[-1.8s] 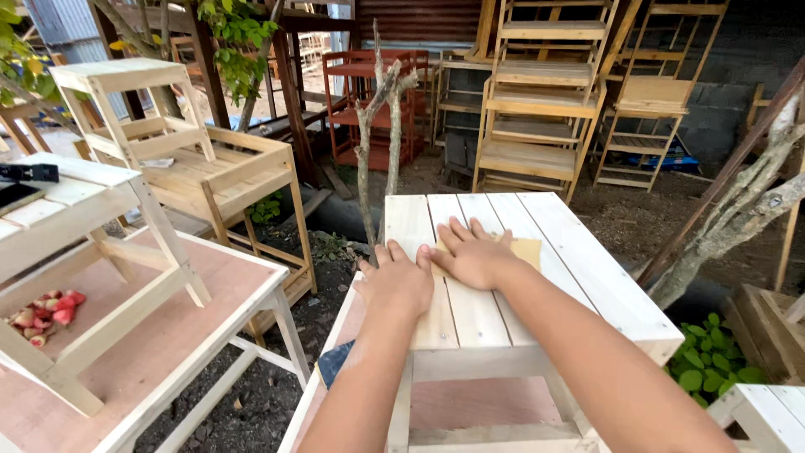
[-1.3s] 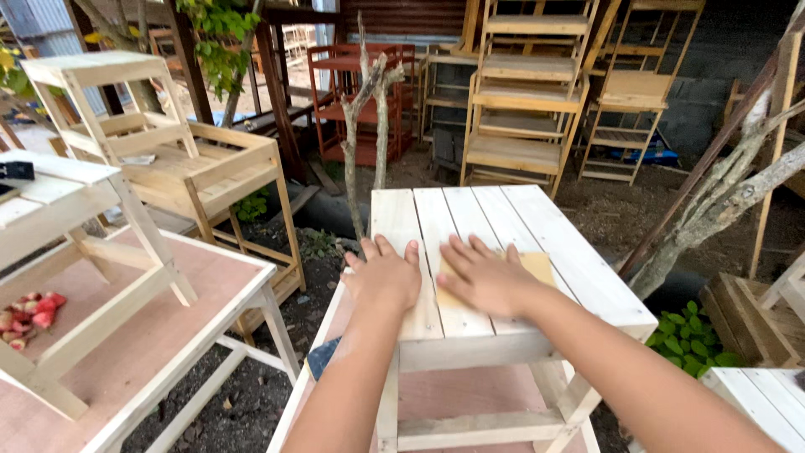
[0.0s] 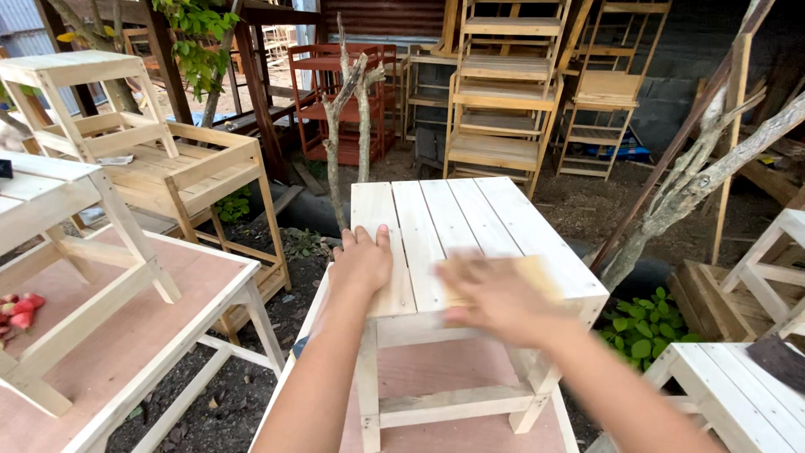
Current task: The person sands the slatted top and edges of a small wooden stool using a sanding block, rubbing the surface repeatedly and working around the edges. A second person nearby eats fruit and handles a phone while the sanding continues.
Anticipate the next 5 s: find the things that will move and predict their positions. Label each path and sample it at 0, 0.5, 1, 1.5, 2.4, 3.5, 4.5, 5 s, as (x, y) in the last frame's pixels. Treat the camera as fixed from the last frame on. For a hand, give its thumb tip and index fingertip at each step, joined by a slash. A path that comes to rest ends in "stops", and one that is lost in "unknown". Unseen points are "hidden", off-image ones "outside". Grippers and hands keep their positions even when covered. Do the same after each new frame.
tan sandpaper sheet: (501, 287) (542, 289) (494, 294) (496, 292) (420, 295) (427, 297) (458, 300) (445, 243)
left hand: (381, 226)/(355, 224) (384, 226)/(357, 223) (380, 222)/(360, 223) (377, 219)/(359, 221) (378, 218)/(361, 220) (378, 204)/(357, 209) (387, 228)/(358, 227) (390, 229)/(361, 227)
right hand: (439, 320)/(434, 264) (477, 283)/(465, 252) (467, 306)/(446, 264) (459, 302)/(447, 263) (389, 315)/(389, 271) (395, 327)/(394, 275) (416, 295)/(420, 257) (396, 246)/(401, 219)

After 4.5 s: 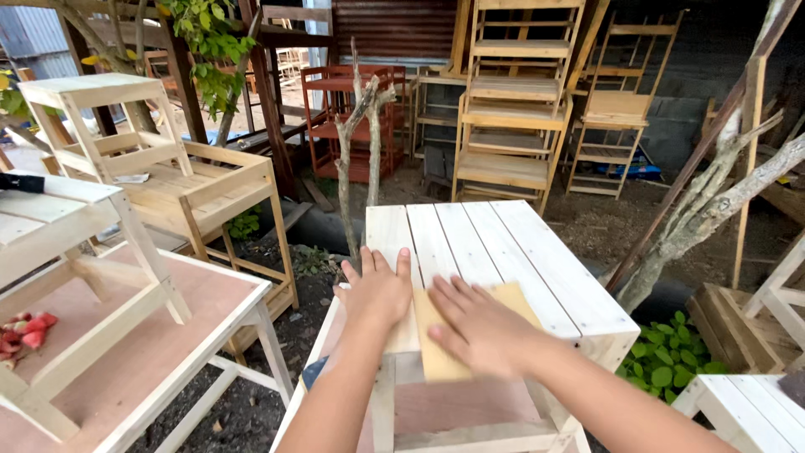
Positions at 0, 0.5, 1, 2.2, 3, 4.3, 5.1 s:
tan sandpaper sheet: (475, 328) (461, 268) (465, 257) (475, 319) (471, 298) (497, 332) (501, 306)
left hand: (403, 252)/(372, 250) (406, 254)/(375, 251) (409, 256)/(377, 252) (410, 255)/(377, 251) (408, 258)/(377, 252) (427, 273)/(396, 254) (420, 274)/(402, 253)
right hand: (432, 324)/(435, 283) (412, 271)/(416, 243) (421, 257)/(427, 231) (428, 327)/(429, 284) (419, 304)/(421, 270) (445, 347)/(441, 298) (452, 321)/(448, 282)

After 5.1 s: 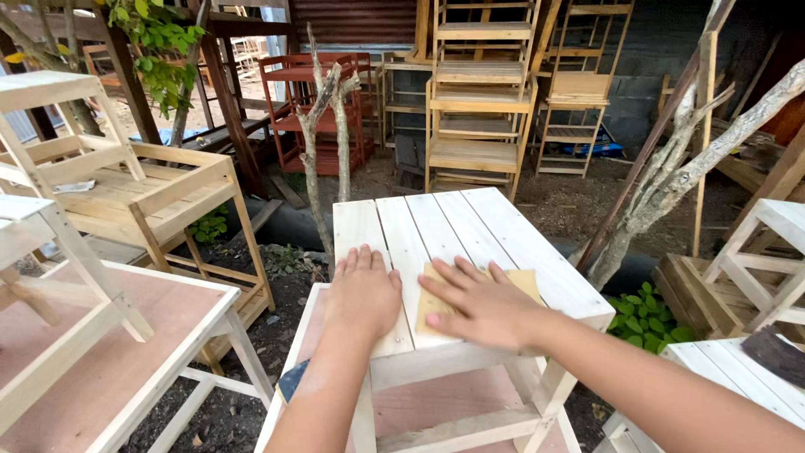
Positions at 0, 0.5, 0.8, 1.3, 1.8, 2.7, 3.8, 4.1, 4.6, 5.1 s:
tan sandpaper sheet: (478, 298) (473, 284) (477, 285) (496, 306) (473, 250) (523, 293) (479, 263) (469, 284) (457, 297) (443, 261)
left hand: (393, 271)/(374, 249) (393, 272)/(372, 249) (399, 264)/(375, 251) (401, 265)/(376, 257) (406, 270)/(373, 246) (406, 272)/(372, 248) (407, 266)/(380, 244) (408, 262)/(381, 245) (403, 258)/(382, 249) (400, 258)/(379, 248)
right hand: (429, 319)/(423, 277) (428, 301)/(425, 262) (434, 292)/(426, 263) (451, 320)/(440, 282) (429, 258)/(431, 232) (478, 303)/(468, 270) (430, 282)/(428, 251) (432, 302)/(419, 266) (414, 313)/(413, 265) (398, 268)/(394, 243)

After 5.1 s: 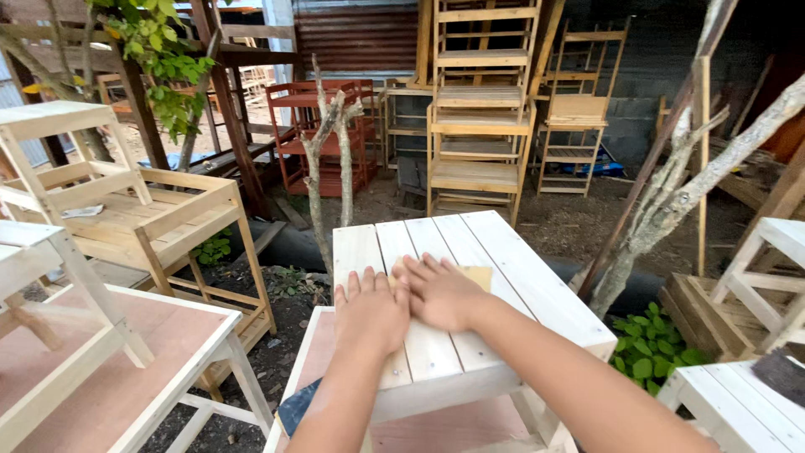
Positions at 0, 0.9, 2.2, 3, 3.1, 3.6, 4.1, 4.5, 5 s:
tan sandpaper sheet: (444, 284) (455, 350) (452, 322) (454, 354) (451, 353) (447, 310) (438, 280) (449, 347) (448, 335)
left hand: (401, 282)/(380, 272) (399, 278)/(376, 273) (395, 271)/(375, 273) (398, 272)/(369, 267) (398, 272)/(371, 267) (396, 269)/(369, 266) (397, 268)/(373, 267) (396, 266)/(373, 267) (390, 265)/(370, 265)
right hand: (399, 293)/(395, 266) (403, 354)/(407, 299) (394, 333)/(397, 293) (400, 363)/(407, 305) (399, 361)/(405, 304) (392, 325)/(394, 280) (389, 290)/(388, 256) (399, 355)/(395, 312) (398, 346)/(398, 302)

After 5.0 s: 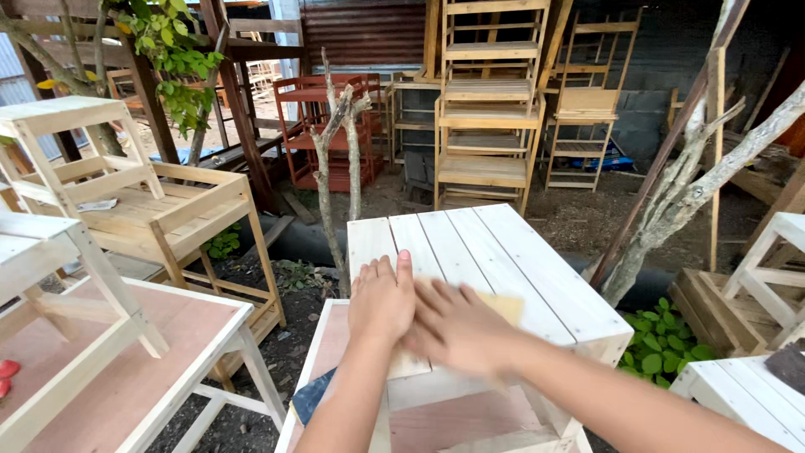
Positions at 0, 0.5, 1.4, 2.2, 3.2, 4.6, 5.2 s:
tan sandpaper sheet: (460, 325) (451, 268) (551, 320) (407, 302) (373, 311) (370, 356) (362, 298)
left hand: (403, 256)/(382, 257) (402, 253)/(382, 256) (393, 252)/(388, 257) (445, 297)/(404, 285) (409, 288)/(381, 266) (405, 325)/(377, 297) (389, 274)/(367, 252)
right hand: (411, 335)/(410, 292) (402, 276)/(402, 249) (506, 319)/(501, 279) (474, 274)/(470, 256) (466, 281)/(467, 266) (434, 292)/(430, 267) (424, 286)/(425, 262)

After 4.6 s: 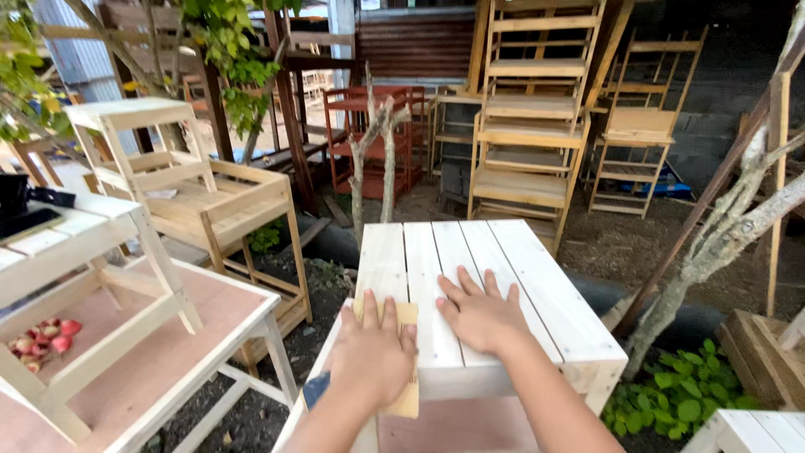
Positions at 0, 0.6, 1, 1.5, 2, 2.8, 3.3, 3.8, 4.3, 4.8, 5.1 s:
tan sandpaper sheet: (375, 354) (375, 299) (366, 344) (380, 307) (382, 292) (389, 335) (379, 318) (370, 317) (367, 323) (373, 312) (370, 345)
left hand: (410, 328)/(388, 299) (402, 279)/(385, 256) (408, 319)/(385, 290) (409, 289)/(387, 264) (413, 272)/(391, 248) (432, 313)/(409, 284) (423, 295)/(397, 270) (415, 296)/(391, 269) (415, 291)/(389, 266) (421, 289)/(393, 263) (418, 322)/(390, 291)

